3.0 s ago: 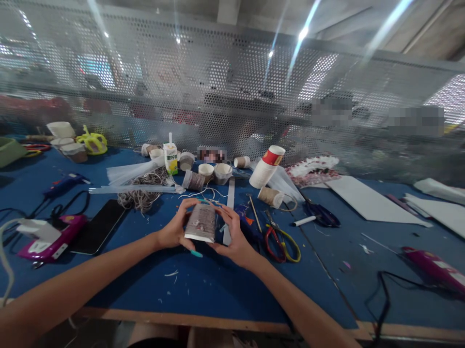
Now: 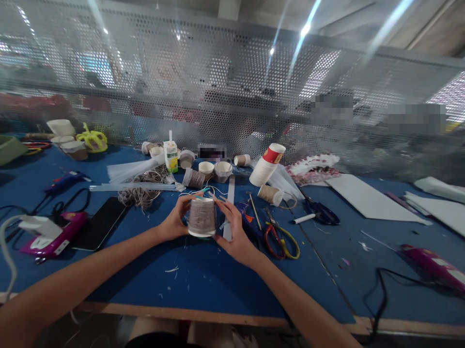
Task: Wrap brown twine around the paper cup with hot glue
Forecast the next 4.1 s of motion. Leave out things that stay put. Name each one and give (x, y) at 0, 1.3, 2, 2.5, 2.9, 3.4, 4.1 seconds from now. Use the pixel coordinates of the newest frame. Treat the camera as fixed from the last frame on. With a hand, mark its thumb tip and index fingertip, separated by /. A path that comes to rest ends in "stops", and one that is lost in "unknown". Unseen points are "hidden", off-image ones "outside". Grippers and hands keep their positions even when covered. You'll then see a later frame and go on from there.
twine-wrapped paper cup: (202, 217) (200, 207) (199, 207) (203, 222) (201, 211) (200, 209) (190, 198)
left hand: (201, 236)/(196, 200) (201, 224)/(193, 195) (200, 226)/(193, 195) (201, 242)/(205, 200) (200, 231)/(196, 198) (199, 228)/(195, 197) (195, 213)/(178, 189)
right hand: (213, 234)/(223, 201) (227, 236)/(223, 233) (233, 220)/(239, 208) (211, 235)/(223, 220) (221, 247)/(233, 250) (232, 232)/(233, 238) (226, 229)/(224, 224)

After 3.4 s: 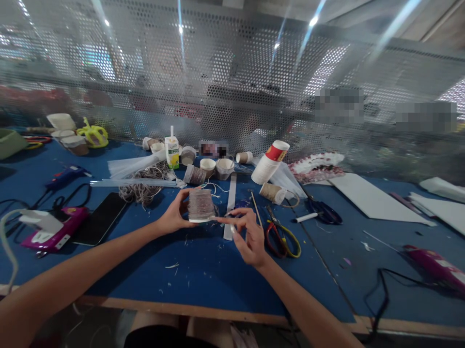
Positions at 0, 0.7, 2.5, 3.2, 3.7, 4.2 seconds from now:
twine-wrapped paper cup: (201, 206) (191, 195) (206, 214) (210, 215) (207, 216) (196, 200)
blue hot glue gun: (244, 207) (244, 207) hidden (242, 212) (236, 214) (243, 213)
left hand: (200, 225)/(196, 193) (196, 210)/(179, 185) (206, 237)/(199, 198) (205, 233)/(204, 200) (204, 233)/(205, 200) (195, 211)/(191, 187)
right hand: (233, 229)/(234, 236) (228, 227)/(226, 221) unknown

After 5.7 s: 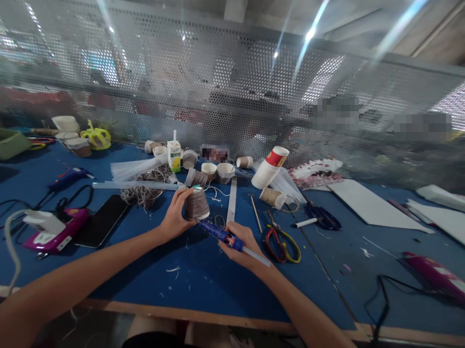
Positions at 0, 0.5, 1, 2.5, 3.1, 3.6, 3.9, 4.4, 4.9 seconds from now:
blue hot glue gun: (223, 236) (227, 235) (232, 231) (239, 229) (242, 226) (243, 228) (239, 232) (240, 231) (241, 219)
left hand: (192, 217)/(194, 190) (192, 215)/(192, 189) (195, 214)/(189, 189) (199, 216)/(186, 189) stops
right hand: (222, 238)/(229, 241) (225, 236)/(234, 241) (229, 234)/(238, 239) (233, 230)/(243, 240) (236, 227)/(246, 236) (236, 228)/(245, 238) (232, 233)/(241, 240) (233, 231)/(242, 240) (238, 221)/(244, 229)

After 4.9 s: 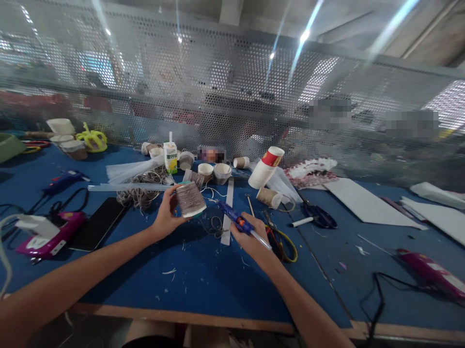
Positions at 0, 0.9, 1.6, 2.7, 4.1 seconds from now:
twine-wrapped paper cup: (190, 200) (187, 205) (188, 205) (193, 212) (196, 211)
blue hot glue gun: (237, 218) (247, 221) stops
left hand: (193, 215)/(181, 187) (189, 213)/(188, 185) (191, 212)/(187, 186) (196, 218)/(193, 192) (196, 224)/(194, 190)
right hand: (235, 221)/(241, 229) (220, 242)/(212, 233) (216, 243)/(202, 230) (229, 232)/(227, 214) (218, 222)/(215, 207)

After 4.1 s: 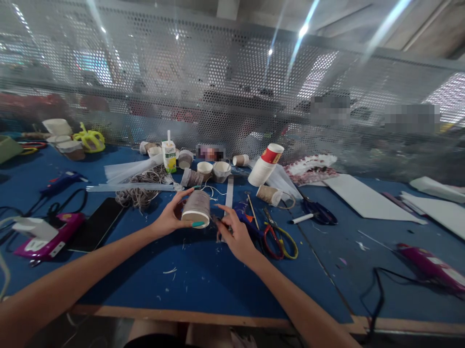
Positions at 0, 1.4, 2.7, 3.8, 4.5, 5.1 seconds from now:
twine-wrapped paper cup: (196, 210) (195, 208) (200, 219) (196, 204) (193, 203) (193, 202)
left hand: (196, 223)/(194, 189) (197, 222)/(192, 194) (198, 246)/(195, 203) (197, 220)/(188, 190) (194, 222)/(183, 190) (195, 219)/(183, 190)
right hand: (218, 221)/(215, 205) (219, 241)/(211, 236) (209, 241)/(224, 218) (222, 240)/(228, 238) (242, 218)/(245, 221) (226, 240)/(230, 239)

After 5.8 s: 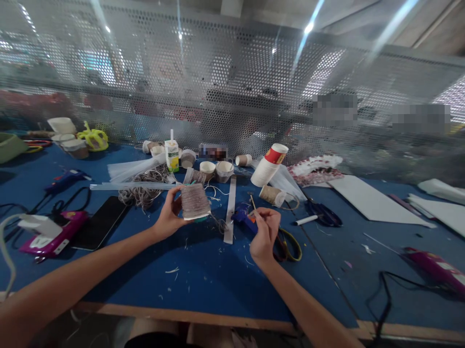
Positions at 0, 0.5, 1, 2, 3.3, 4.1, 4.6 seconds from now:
twine-wrapped paper cup: (195, 202) (196, 204) (194, 202) (209, 220) (193, 199) stops
blue hot glue gun: (245, 217) (245, 217) (245, 217) (245, 217) (244, 206) (229, 225) (228, 226)
loose brown twine strand: (217, 222) (217, 227) (217, 222) hidden (207, 228) stops
left hand: (195, 220)/(184, 190) (196, 222)/(185, 190) (195, 221)/(183, 190) (204, 238)/(203, 197) (188, 213)/(186, 185) (191, 213)/(189, 186) (192, 213)/(189, 186)
right hand: (256, 211)/(256, 215) (228, 245)/(226, 238) (247, 219)/(243, 217) (215, 237)/(225, 203) (244, 205)/(231, 213) (220, 231)/(222, 237) (220, 230)/(223, 237)

